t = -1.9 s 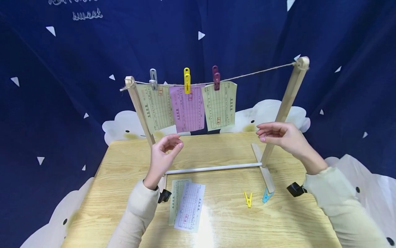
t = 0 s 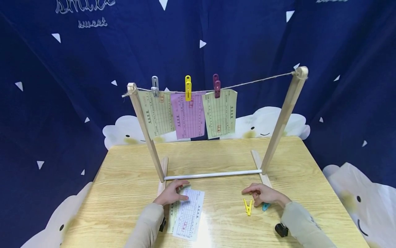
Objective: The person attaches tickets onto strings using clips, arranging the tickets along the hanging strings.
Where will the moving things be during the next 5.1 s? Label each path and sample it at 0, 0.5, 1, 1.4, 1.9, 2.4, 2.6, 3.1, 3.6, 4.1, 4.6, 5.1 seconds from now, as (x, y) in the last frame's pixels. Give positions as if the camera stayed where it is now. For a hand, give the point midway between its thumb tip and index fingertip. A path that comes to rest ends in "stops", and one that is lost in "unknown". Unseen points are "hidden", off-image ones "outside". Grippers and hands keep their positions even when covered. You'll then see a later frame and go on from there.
white paper ticket: (189, 214) (189, 214) (189, 213) (189, 211) (189, 206) (197, 199) (201, 193) (209, 182) (218, 172) (225, 160) (232, 147) (241, 128)
yellow clothespin: (248, 208) (248, 208) (249, 208) (245, 208) (248, 197) (252, 189) (253, 186) (256, 172) (257, 160) (263, 144) (267, 125) (269, 96)
left hand: (191, 190) (191, 193) (189, 197) (185, 196) (184, 190) (190, 185) (193, 182) (200, 173) (208, 164) (214, 152) (220, 139) (228, 121)
right hand: (250, 198) (249, 201) (248, 203) (248, 203) (253, 193) (256, 184) (257, 180) (259, 167) (262, 154) (267, 139) (271, 119) (276, 91)

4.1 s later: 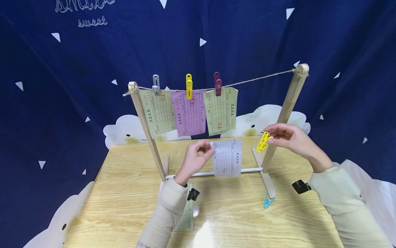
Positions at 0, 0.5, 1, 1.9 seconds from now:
white paper ticket: (227, 158) (234, 145) (243, 127) (249, 108)
yellow clothespin: (264, 142) (268, 123) (270, 93) (261, 69)
left hand: (215, 150) (221, 137) (229, 119) (234, 100)
right hand: (268, 137) (272, 117) (277, 88) (268, 64)

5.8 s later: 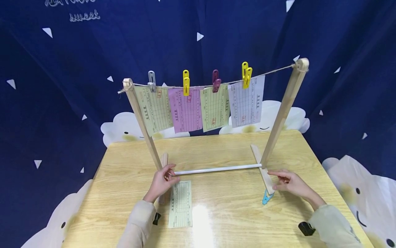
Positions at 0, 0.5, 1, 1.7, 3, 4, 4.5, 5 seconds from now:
pale green paper ticket: (181, 204) (181, 204) (181, 204) (183, 207) (190, 199) (213, 173) (226, 154) (242, 135)
light blue clothespin: (267, 198) (267, 198) (267, 198) (265, 198) (267, 183) (275, 152) (279, 133) (283, 111)
left hand: (180, 172) (179, 178) (180, 183) (178, 190) (180, 184) (203, 162) (214, 145) (230, 125)
right hand: (272, 180) (270, 191) (269, 194) (267, 196) (271, 180) (279, 148) (284, 129) (290, 108)

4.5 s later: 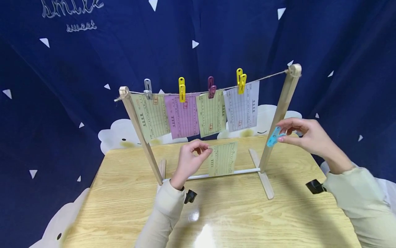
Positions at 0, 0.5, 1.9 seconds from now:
pale green paper ticket: (223, 159) (238, 139) (260, 106)
light blue clothespin: (275, 137) (277, 115) (279, 60)
left hand: (212, 149) (227, 129) (250, 94)
right hand: (280, 133) (285, 112) (285, 55)

